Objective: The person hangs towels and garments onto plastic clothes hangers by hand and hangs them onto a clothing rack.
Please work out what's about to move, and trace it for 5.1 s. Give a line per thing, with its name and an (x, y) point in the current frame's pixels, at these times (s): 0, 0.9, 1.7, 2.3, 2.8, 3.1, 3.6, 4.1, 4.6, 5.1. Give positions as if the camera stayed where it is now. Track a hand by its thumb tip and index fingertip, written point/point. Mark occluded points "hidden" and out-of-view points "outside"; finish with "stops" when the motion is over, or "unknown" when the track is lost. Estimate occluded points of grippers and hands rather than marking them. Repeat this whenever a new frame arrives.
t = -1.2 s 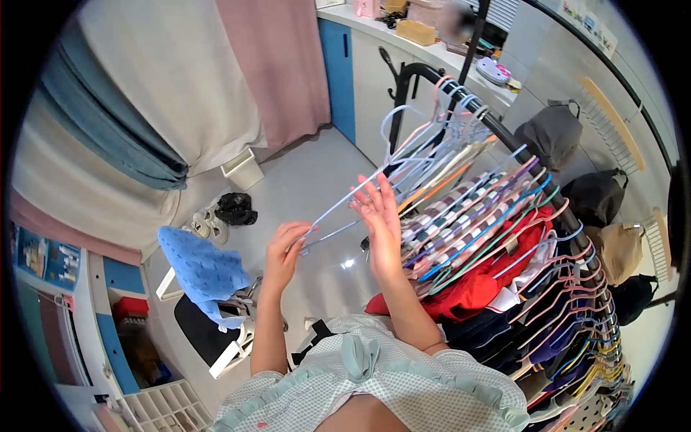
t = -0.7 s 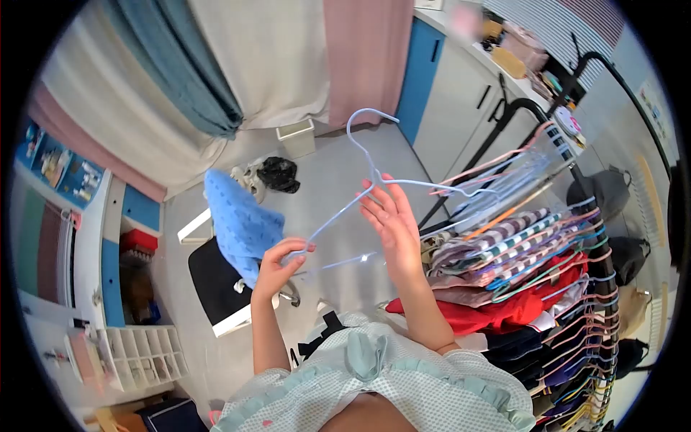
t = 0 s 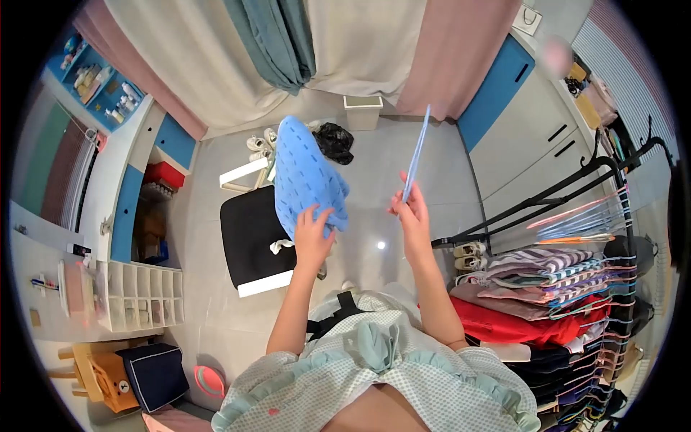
light blue plastic hanger: (411, 178) (337, 178) (357, 106) (352, 162) (348, 141) (355, 144) (355, 131) (367, 141) (373, 127) (372, 144)
blue patterned garment: (308, 179) (294, 182) (284, 122) (265, 161) (265, 161) (265, 161) (265, 161) (265, 161) hidden hidden
teal and white striped towel: hidden hidden (317, 175) (326, 177) (315, 171) (320, 177) (323, 150) (305, 163) stops
pink towel: hidden hidden hidden (349, 209) (336, 188) (339, 187) (285, 186) (259, 174) (264, 144) (304, 186)
left hand: (332, 231)/(331, 212) (231, 170)/(231, 170) (246, 136)/(246, 133) (324, 180)/(324, 174) (305, 167)/(296, 157) (322, 208)/(306, 193) (233, 184)/(234, 177) (213, 140)/(211, 138) (199, 129)/(198, 124) (282, 208)/(275, 166)
right hand: (393, 198)/(401, 173) (317, 224)/(339, 188) (344, 126)/(352, 112) (335, 185)/(347, 169) (341, 151)/(348, 146) (334, 147)/(343, 142) (342, 128)/(350, 126) (354, 145)/(364, 141) (350, 126)/(360, 120) (348, 145)/(355, 136)

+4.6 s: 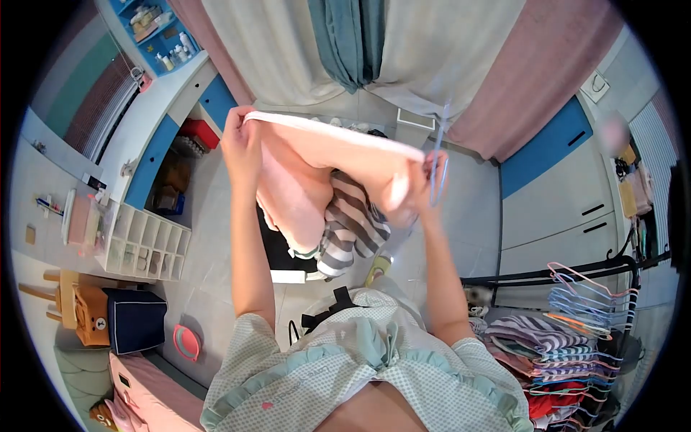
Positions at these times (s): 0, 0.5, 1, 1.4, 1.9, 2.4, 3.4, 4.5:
light blue plastic hanger: (436, 173) (434, 196) (430, 235) (442, 256) (469, 315) (484, 328) (502, 331) (500, 312)
pink towel: (324, 162) (354, 218) (356, 275) (382, 267) (471, 281) (469, 315) (461, 351) (462, 358)
left hand: (253, 120)/(253, 112) (322, 229)/(326, 184) (347, 262)/(358, 257) (367, 264)/(382, 264) (463, 261)/(464, 260) (482, 300)/(470, 279) (455, 341)/(454, 331) (399, 313)/(399, 313)
right hand: (414, 163)/(426, 161) (410, 188)/(419, 181) (435, 232)/(422, 226) (446, 257)/(439, 247) (476, 322)/(469, 310) (489, 331)/(483, 320) (508, 333)/(499, 326) (522, 328)/(548, 315)

